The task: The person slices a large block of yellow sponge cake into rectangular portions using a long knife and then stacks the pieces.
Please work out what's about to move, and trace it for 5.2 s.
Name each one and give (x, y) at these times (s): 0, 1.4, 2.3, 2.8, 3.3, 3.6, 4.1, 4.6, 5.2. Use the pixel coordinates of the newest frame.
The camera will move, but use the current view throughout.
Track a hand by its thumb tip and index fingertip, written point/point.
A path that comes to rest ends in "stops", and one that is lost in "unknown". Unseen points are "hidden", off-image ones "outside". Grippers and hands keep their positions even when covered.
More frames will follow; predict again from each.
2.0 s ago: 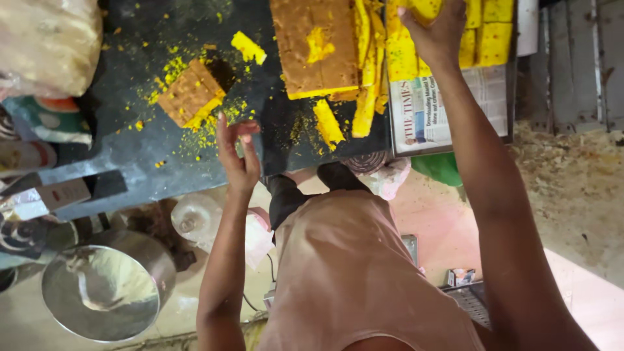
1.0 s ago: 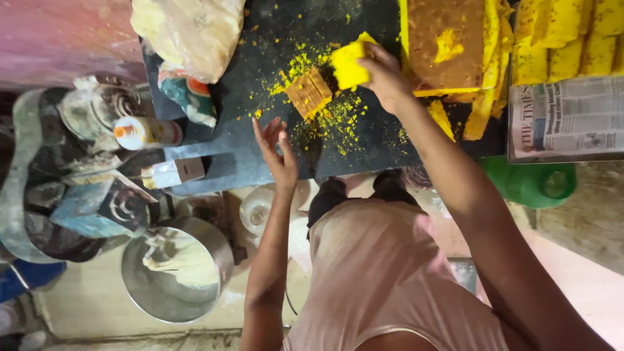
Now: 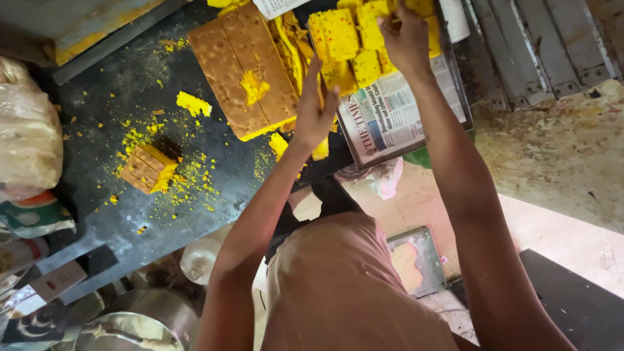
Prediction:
bunch of yellow cake slices: (155, 165) (167, 145) (419, 20) (400, 20) stops
bunch of yellow cake slices: (140, 176) (138, 175) (197, 153) (285, 133) (453, 45) (438, 35) (441, 32) (428, 24) (409, 13)
narrow yellow cake trimming: (280, 146) (280, 146) (280, 146) (280, 146) (280, 146) (280, 146) (280, 146) (280, 146) (244, 159)
left hand: (335, 87)/(314, 58) (147, 181)/(104, 187) (202, 168)/(153, 148) (282, 147)/(224, 110) (419, 43)/outside (409, 60)/(414, 8) (414, 63)/(409, 11) (231, 177)/(214, 160) (210, 219)/(186, 198)
right hand: (378, 21)/(388, 15) (171, 145)/(171, 121) (428, 8)/(436, 9) (421, 12)/(431, 1) (463, 45)/(468, 30) (445, 24)/(458, 21) (444, 27)/(458, 21) (317, 89)/(326, 88) (228, 191)/(237, 161)

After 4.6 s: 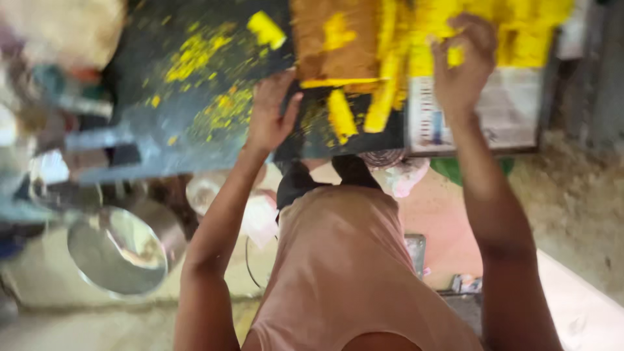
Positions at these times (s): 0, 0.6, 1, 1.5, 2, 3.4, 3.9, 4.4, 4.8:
long brown-topped cake strip: (308, 39) (308, 39) (308, 39) (308, 39) (345, 37) (236, 82) (234, 89) (230, 86) (255, 91)
bunch of yellow cake slices: (564, 29) (552, 10) stops
small yellow cake scrap: (266, 29) (266, 29) (266, 29) (259, 4) outside stops
narrow yellow cake trimming: (341, 115) (319, 86) (220, 39) stops
left hand: (299, 97)/(292, 71) (248, 135)/(233, 104) (165, 71)/(149, 45) (156, 124)/(140, 106) (285, 86)/(261, 45) (245, 118)/(213, 66) (207, 84)/(196, 64) (193, 100)/(181, 78) (243, 128)/(205, 80)
right hand: (430, 41)/(440, 44) (277, 115)/(301, 88) (228, 154)/(214, 130) (225, 28)/(265, 1) (346, 67)/(345, 62) (269, 59)/(277, 41) unknown

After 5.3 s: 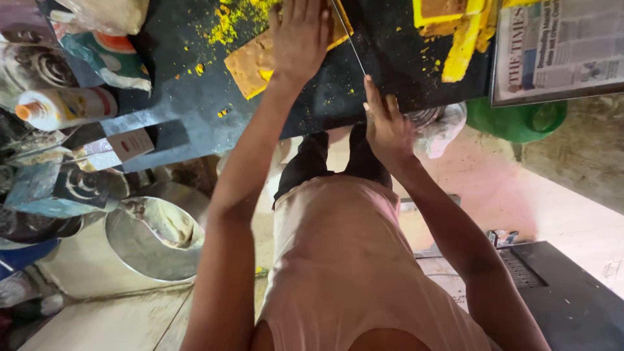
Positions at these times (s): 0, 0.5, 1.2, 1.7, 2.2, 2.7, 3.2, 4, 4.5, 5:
long knife with wooden handle: (353, 47) (350, 53) (356, 70) (348, 52) (357, 49) (337, 31) (342, 39) (339, 42) (335, 21) (324, 24)
thin yellow cake end slice: hidden hidden hidden (327, 1) outside stops
left hand: (325, 14)/outside (324, 14)/(317, 7) (320, 11)/outside (319, 9)/outside (319, 8)/outside (319, 9)/(304, 0) (316, 9)/(303, 1) (334, 14)/outside (318, 6)/outside (307, 7)/outside
right hand: (367, 107)/(368, 78) (368, 113)/(367, 86) (374, 132)/(376, 103) (371, 117)/(370, 88) (382, 123)/(385, 96) (355, 101)/(356, 70) (367, 122)/(367, 93) (365, 121)/(365, 94) (362, 98)/(362, 68) (350, 99)/(349, 68)

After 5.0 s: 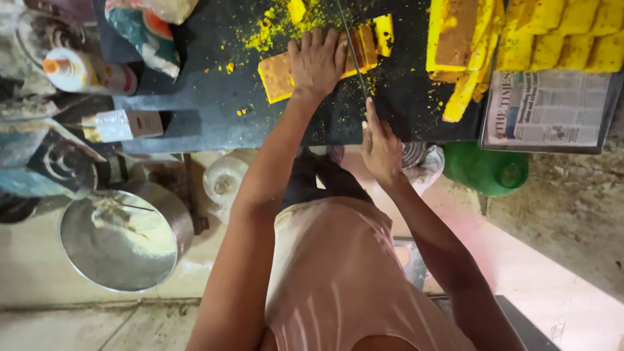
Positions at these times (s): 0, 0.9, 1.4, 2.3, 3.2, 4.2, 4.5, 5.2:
long knife with wooden handle: (356, 60) (354, 71) (361, 99) (353, 78) (351, 90) (376, 67) (375, 68) (365, 46)
long brown-topped cake strip: (317, 64) (315, 62) (314, 65) (319, 62) (315, 58) (357, 54) (351, 55) (347, 51)
left hand: (342, 44)/(332, 34) (350, 44)/(331, 30) (349, 49)/(329, 34) (335, 44)/(326, 35) (346, 46)/(323, 32) (360, 49)/(348, 24) (358, 39)/(350, 25) (357, 37)/(347, 27)
right hand: (365, 128)/(370, 101) (365, 137)/(369, 112) (375, 169)/(379, 145) (367, 153)/(371, 128) (363, 152)/(366, 129) (381, 134)/(389, 109) (382, 131)/(389, 104) (374, 111)/(381, 84)

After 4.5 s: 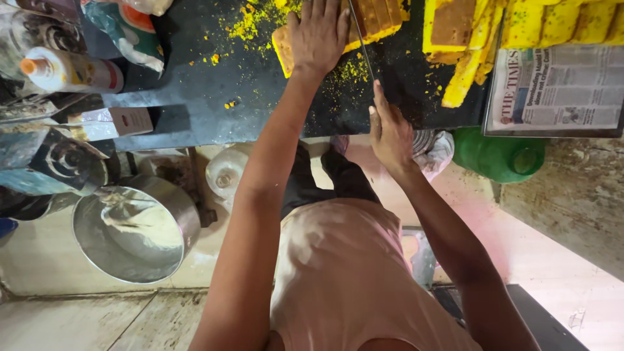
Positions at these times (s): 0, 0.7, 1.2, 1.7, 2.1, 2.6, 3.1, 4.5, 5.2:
long knife with wooden handle: (362, 44) (350, 20) (358, 47) (356, 29) (349, 30) (347, 34) (346, 32) (349, 56) (347, 66)
long brown-topped cake strip: (337, 32) (333, 27) (333, 27) (338, 21) (338, 21) (334, 22) (334, 18) stops
left hand: (344, 13)/outside (342, 11)/outside (356, 11)/outside (335, 8)/outside (334, 10)/(320, 3) (332, 7)/(319, 4) (348, 12)/outside (326, 13)/(313, 2) (339, 12)/outside
right hand: (373, 113)/(379, 84) (363, 92)/(369, 62) (373, 122)/(377, 94) (368, 108)/(374, 78) (361, 104)/(366, 73) (361, 107)/(366, 78) (365, 118)/(369, 91) (366, 136)/(370, 108) (365, 138)/(367, 112)

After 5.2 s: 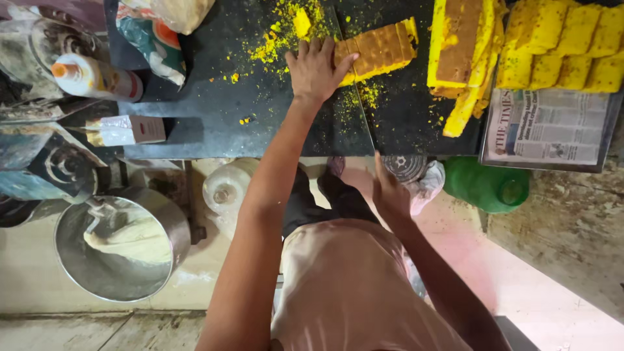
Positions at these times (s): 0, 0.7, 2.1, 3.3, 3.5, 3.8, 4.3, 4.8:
long knife with wooden handle: (360, 102) (348, 72) (344, 67) (345, 85) (348, 97) (344, 91) (336, 67) (331, 69)
left hand: (356, 56)/(329, 43) (336, 57)/(325, 51) (336, 57)/(327, 49) (330, 59)/(325, 55) (329, 58)/(323, 56) (329, 58)/(322, 56) (325, 59)/(318, 54) (322, 60)/(316, 55)
right hand: (372, 168)/(376, 144) (358, 139)/(364, 113) (358, 148)/(362, 123) (358, 160)/(363, 135) (359, 165)/(364, 142) (358, 163)/(361, 138) (348, 139)/(352, 114) (343, 141)/(348, 116)

